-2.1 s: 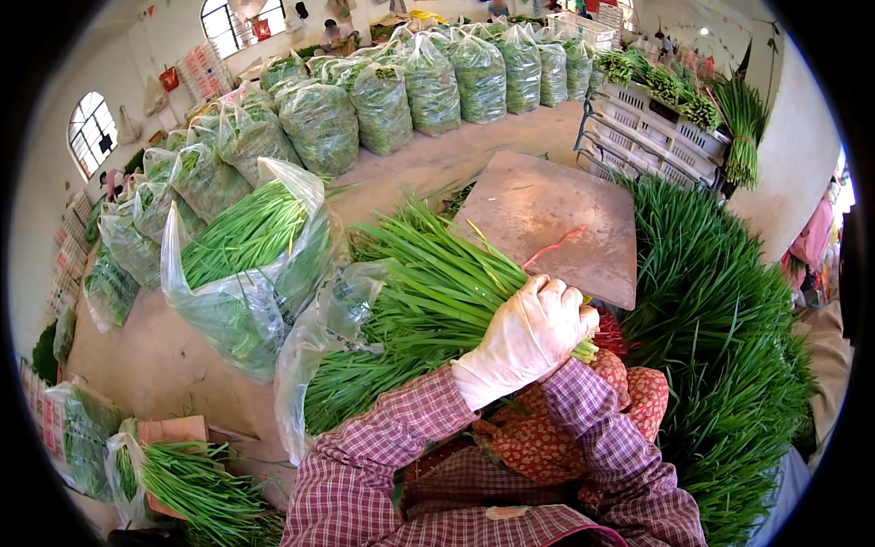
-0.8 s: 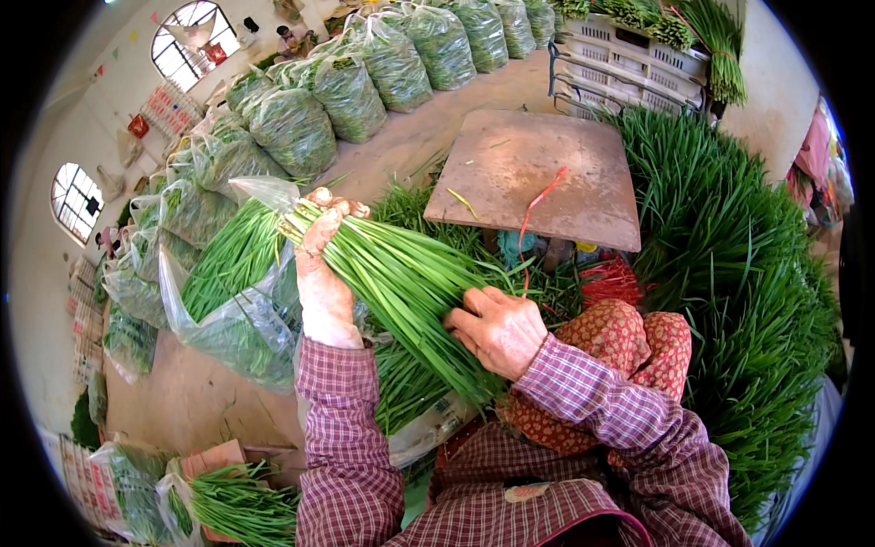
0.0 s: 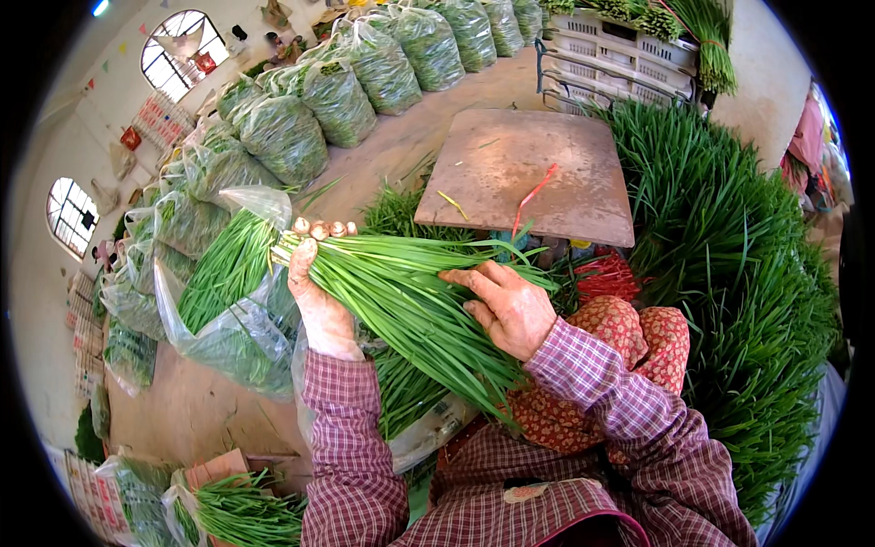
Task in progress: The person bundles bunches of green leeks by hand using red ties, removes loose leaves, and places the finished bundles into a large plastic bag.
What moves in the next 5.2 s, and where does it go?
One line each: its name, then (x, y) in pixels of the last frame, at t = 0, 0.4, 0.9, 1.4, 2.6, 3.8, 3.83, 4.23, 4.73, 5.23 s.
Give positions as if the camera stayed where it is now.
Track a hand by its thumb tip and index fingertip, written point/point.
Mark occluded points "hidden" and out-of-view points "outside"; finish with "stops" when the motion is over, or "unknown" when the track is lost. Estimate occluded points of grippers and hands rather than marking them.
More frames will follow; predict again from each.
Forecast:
bunch of green leeks: (403, 298) (404, 305) (410, 307) (433, 309) (464, 310) (452, 317) (451, 317) (450, 314) (433, 302) (541, 108)
left hand: (313, 248)/(303, 229) (325, 253)/(315, 232) (337, 256)/(326, 236) (370, 258)/(358, 237) (428, 260)/(417, 236) (415, 265)/(404, 240) (414, 265)/(404, 240) (422, 262)/(408, 237) (403, 240)/(381, 218) (517, 58)/(483, 20)
right hand: (473, 308)/(451, 277) (465, 303)/(451, 291) (470, 310)/(451, 296) (471, 313)/(468, 305) (490, 292)/(489, 290) (465, 286)/(473, 272) (465, 284)/(473, 273) (468, 277)/(470, 273) (460, 329)/(460, 302) (537, 166)/(570, 63)

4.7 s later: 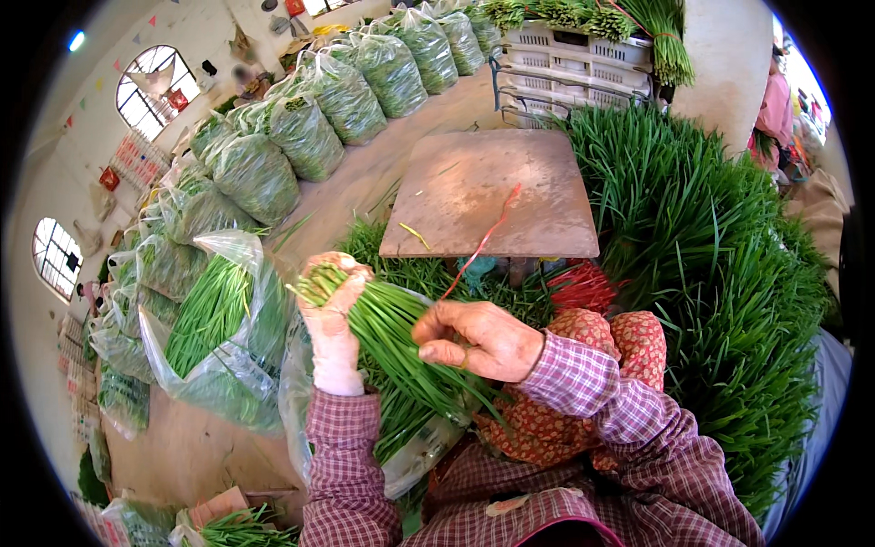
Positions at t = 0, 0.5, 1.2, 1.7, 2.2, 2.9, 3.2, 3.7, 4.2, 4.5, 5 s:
bunch of green leeks: (396, 335) (471, 141) (557, 128) (637, 159) (649, 155) (445, 149) (423, 115) (556, 129) (529, 165) (521, 192) (506, 202)
red tie: (485, 239) (485, 239) (485, 239) (485, 239) (546, 142) (327, 241) (300, 268) (482, 237) stops
left hand: (362, 279)/(341, 260) (432, 102)/(401, 65) (559, 104)/(544, 68) (562, 198)/(543, 197) (505, 166)/(504, 161) (265, 218)/(268, 210) (256, 228)/(259, 217) (455, 159)/(465, 149) (428, 186)/(429, 169) (418, 202)/(405, 178) (431, 332)/(416, 307)
right hand: (421, 360)/(422, 333) (483, 195)/(501, 88) (563, 179)/(578, 118) (618, 178)/(644, 139) (636, 182)/(661, 142) (424, 170)/(439, 131) (398, 149)/(413, 105) (568, 156)/(564, 104) (533, 180)/(524, 143) (514, 214)/(505, 167) (511, 221)/(503, 179)

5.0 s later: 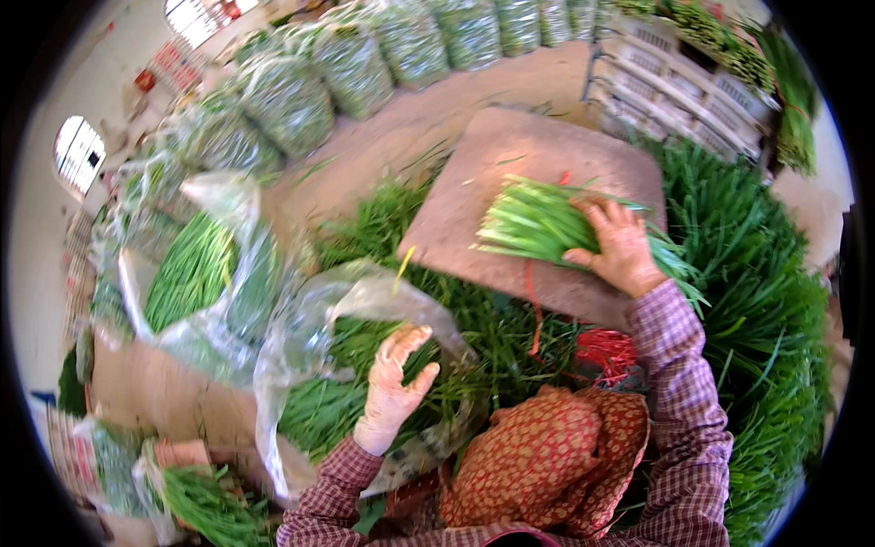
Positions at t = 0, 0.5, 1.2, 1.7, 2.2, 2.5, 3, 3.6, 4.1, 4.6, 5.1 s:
bunch of green leeks: (574, 232) (594, 234) stops
bunch of green leeks: hidden hidden hidden hidden (353, 457) (353, 457) (356, 461) (357, 463) (365, 460) (368, 450) (331, 445)
left hand: (435, 367)/(425, 335) (352, 421)/(350, 409) (417, 451)/(415, 436) (344, 428)/(339, 419) (362, 476)/(316, 446) (364, 478)/(327, 441) (358, 478)/(342, 448) (351, 479)/(345, 455) (350, 482)/(344, 453) (341, 473)/(339, 451) (331, 460)/(333, 446)
right hand: (571, 257)/(578, 201) (417, 334)/(410, 314) (490, 401)/(480, 386) (423, 397)/(421, 384) (394, 431)/(370, 419) (402, 445)/(394, 442) (412, 455)/(398, 450) (411, 456)/(393, 451) (420, 454)/(397, 444) (418, 452)/(400, 438) (370, 456)/(338, 394)

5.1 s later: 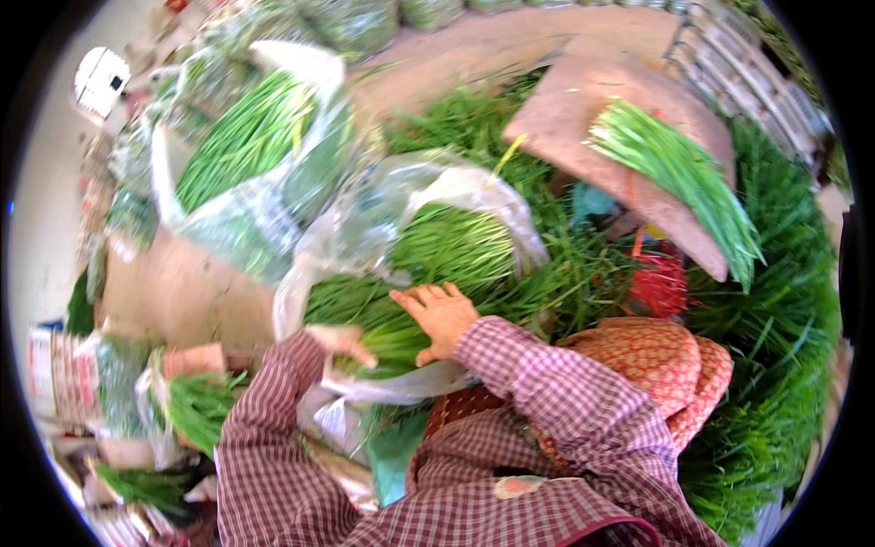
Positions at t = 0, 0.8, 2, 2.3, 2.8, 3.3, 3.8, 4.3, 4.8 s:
bunch of green leeks: (390, 345) (392, 310) (455, 272) (433, 286) (449, 299) (450, 284) (478, 269) (459, 280) (450, 253)
left hand: (372, 369)/(369, 355) (375, 260)/(419, 296) (388, 292)/(441, 274) (401, 328)/(440, 313) (435, 319)/(454, 312) (433, 350)/(448, 329) (423, 355)/(440, 306) (398, 365)/(418, 321) (385, 348)/(406, 328)
right hand: (422, 364)/(395, 290) (410, 344)/(391, 272) (515, 161)/(472, 125) (472, 184)/(469, 201) (435, 354)/(479, 318) (444, 366)/(480, 352) (520, 228)/(538, 210) (614, 198)/(609, 191) (537, 271)/(554, 199)

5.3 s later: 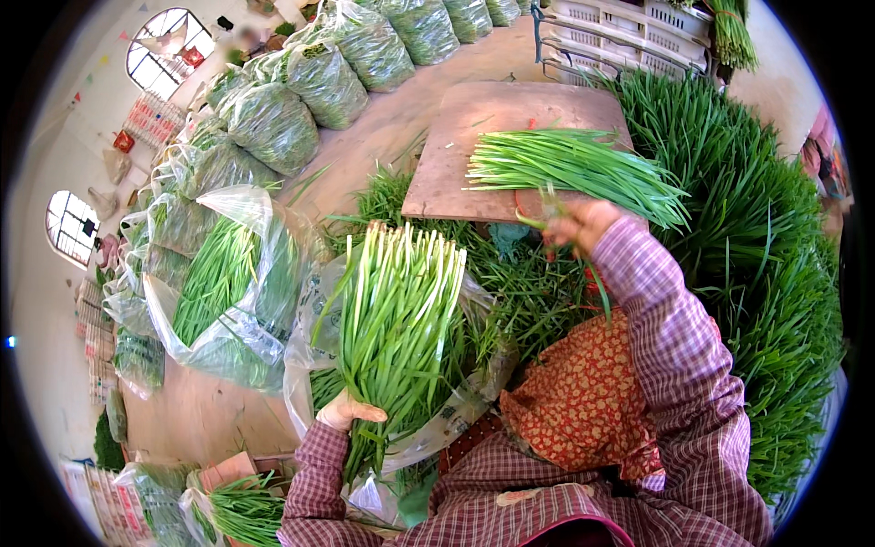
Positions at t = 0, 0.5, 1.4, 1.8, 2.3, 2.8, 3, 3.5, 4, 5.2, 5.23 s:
bunch of green leeks: (394, 331) (407, 331) (409, 342) (404, 342) (401, 338) (404, 345) (405, 344) (406, 347) (401, 346) (408, 356) (409, 355)
left hand: (383, 418)/(391, 379) (409, 415)/(404, 364) (403, 426)/(403, 372) (398, 427)/(401, 378) (394, 425)/(397, 379) (393, 432)/(396, 387) (395, 433)/(398, 384) (394, 435)/(396, 386) (395, 436)/(398, 387) (409, 437)/(416, 382) (410, 436)/(418, 382)
right hand: (545, 230)/(549, 224) (441, 281)/(461, 264) (462, 264)/(469, 255) (482, 283)/(499, 266) (488, 293)/(488, 281) (486, 285)/(480, 264) (472, 297)/(465, 284) (552, 242)/(552, 230) (472, 320)/(468, 311) (450, 340)/(425, 326) (450, 341)/(426, 328)

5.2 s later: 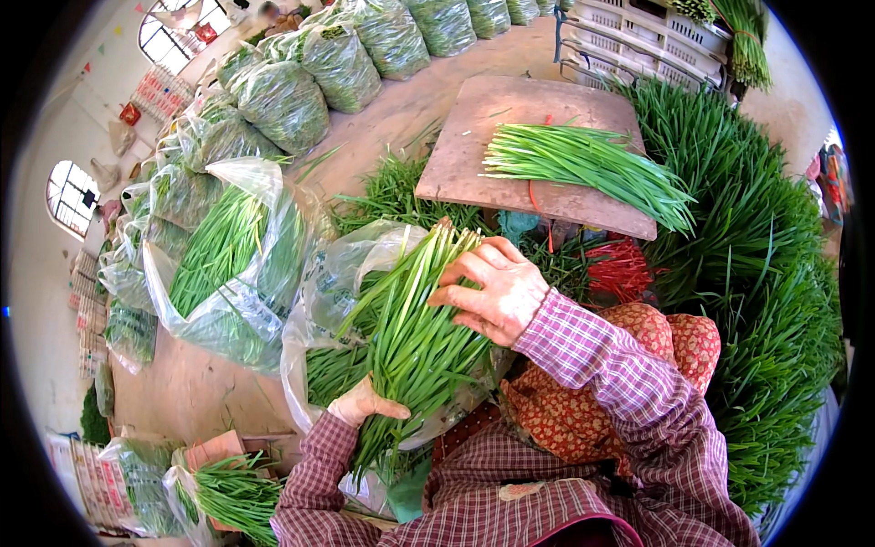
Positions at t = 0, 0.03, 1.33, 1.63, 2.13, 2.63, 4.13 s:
bunch of green leeks: (417, 335) (418, 335) (436, 337) (426, 334) (408, 322) (389, 327) (390, 350)
left hand: (410, 419)/(420, 365) (411, 418)/(421, 365) (416, 406)/(416, 369) (407, 395)/(403, 360) (386, 376)/(373, 335) (334, 369)/(354, 320) (345, 343)/(391, 316)
right hand: (463, 320)/(441, 303) (462, 321)/(442, 305) (479, 281)/(477, 258) (483, 283)/(483, 264) (494, 271)/(488, 263) (555, 252)/(554, 231) (428, 306)/(445, 267)

